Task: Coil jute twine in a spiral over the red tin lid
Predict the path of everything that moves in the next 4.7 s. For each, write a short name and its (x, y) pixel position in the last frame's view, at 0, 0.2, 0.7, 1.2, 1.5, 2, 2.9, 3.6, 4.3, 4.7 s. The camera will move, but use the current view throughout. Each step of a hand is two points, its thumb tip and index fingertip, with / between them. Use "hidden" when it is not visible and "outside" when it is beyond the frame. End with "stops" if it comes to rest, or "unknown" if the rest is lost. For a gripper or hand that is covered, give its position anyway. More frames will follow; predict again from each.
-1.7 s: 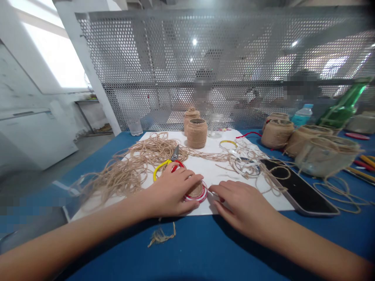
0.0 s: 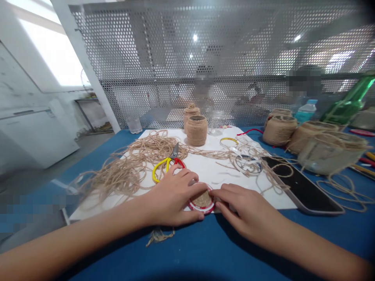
left hand: (205, 218)/(207, 192) (205, 220)/(207, 193) (207, 217)/(211, 193) (207, 222)/(214, 199) (208, 232)/(212, 202) (206, 235)/(216, 198) (193, 215)/(213, 181) (201, 225)/(202, 180) (205, 225)/(208, 184) (194, 211)/(209, 183)
right hand: (219, 202)/(212, 205) (220, 203)/(214, 205) (220, 203)/(213, 200) (222, 205)/(215, 202) (223, 202)/(218, 202) (224, 203)/(220, 207) (225, 205)/(217, 208) (227, 202)/(216, 199) (225, 206)/(214, 204) (229, 203)/(217, 200)

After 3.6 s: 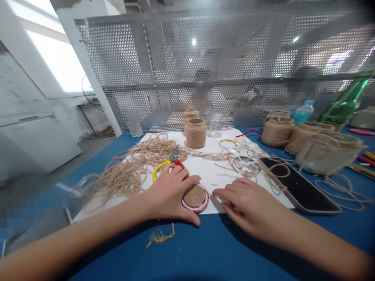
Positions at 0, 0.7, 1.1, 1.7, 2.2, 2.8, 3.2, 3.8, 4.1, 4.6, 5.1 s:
red tin lid: (195, 198) (197, 199) (199, 199) (200, 198) (200, 199) (200, 199) (202, 199) (203, 201) stops
left hand: (200, 225)/(200, 182) (204, 225)/(206, 185) (193, 212)/(207, 184) (198, 214)/(207, 194) (197, 214)/(209, 192) (189, 214)/(210, 183) (205, 224)/(205, 184) (196, 215)/(209, 184) (205, 226)/(205, 185) (207, 228)/(205, 190) (207, 218)/(212, 194)
right hand: (224, 203)/(214, 200) (223, 206)/(213, 205) (226, 203)/(216, 201) (225, 205)/(214, 205) (224, 207)/(215, 206) (224, 207)/(215, 206) (224, 202)/(215, 198) (232, 202)/(220, 196) (230, 203)/(221, 200) (226, 206)/(216, 204) (223, 204)/(216, 204)

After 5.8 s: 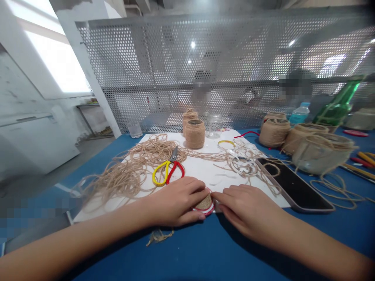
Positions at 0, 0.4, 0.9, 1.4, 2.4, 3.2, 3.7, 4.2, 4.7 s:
left hand: (208, 221)/(212, 198) (198, 212)/(212, 184) (205, 222)/(203, 188) (208, 218)/(202, 190) (206, 232)/(210, 190) (208, 225)/(211, 193) (205, 216)/(204, 200) (202, 207)/(207, 187) (204, 223)/(214, 194)

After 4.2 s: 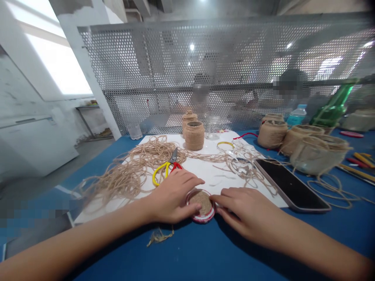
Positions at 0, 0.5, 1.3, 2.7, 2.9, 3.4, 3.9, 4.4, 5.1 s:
left hand: (202, 208)/(206, 187) (204, 223)/(213, 195) (206, 216)/(206, 191) (205, 215)/(211, 198) (206, 216)/(211, 199) (203, 218)/(211, 184) (198, 221)/(210, 188) (205, 224)/(204, 193) (207, 215)/(208, 195)

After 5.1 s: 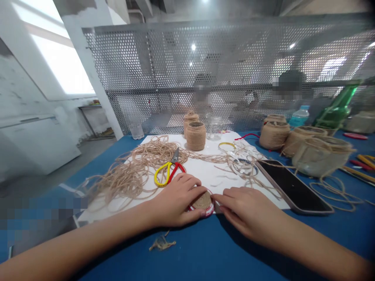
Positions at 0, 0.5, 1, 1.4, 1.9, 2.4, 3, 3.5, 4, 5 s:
red tin lid: (202, 202) (202, 205) (203, 205) (203, 204) (202, 205) (204, 207) stops
left hand: (208, 215)/(209, 195) (208, 218)/(210, 197) (208, 220)/(209, 198) (205, 229)/(211, 198) (208, 229)/(207, 196) (209, 222)/(210, 201) (210, 227)/(212, 202) (204, 231)/(213, 191) (209, 235)/(213, 200) (206, 226)/(215, 193)
right hand: (222, 206)/(217, 207) (220, 205)/(215, 207) (220, 204)/(218, 209) (220, 205)/(218, 208) (222, 204)/(216, 207) (220, 208)/(216, 213) (222, 204)/(220, 209) (222, 207)/(219, 209) (223, 206)/(216, 206) (223, 207)/(226, 214)

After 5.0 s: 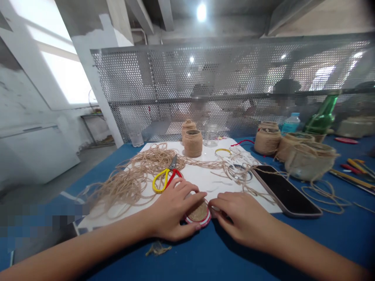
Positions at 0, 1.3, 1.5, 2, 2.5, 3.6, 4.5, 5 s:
left hand: (201, 228)/(210, 197) (205, 232)/(208, 204) (205, 231)/(206, 207) (192, 226)/(208, 191) (204, 232)/(201, 196) (204, 230)/(201, 201) (204, 229)/(206, 201) (204, 232)/(204, 202)
right hand: (217, 210)/(220, 217) (218, 210)/(220, 217) (218, 215)/(213, 218) (218, 213)/(216, 217) (222, 204)/(218, 204) (220, 206)/(216, 208) (219, 206)/(218, 210) (219, 209)/(219, 213)

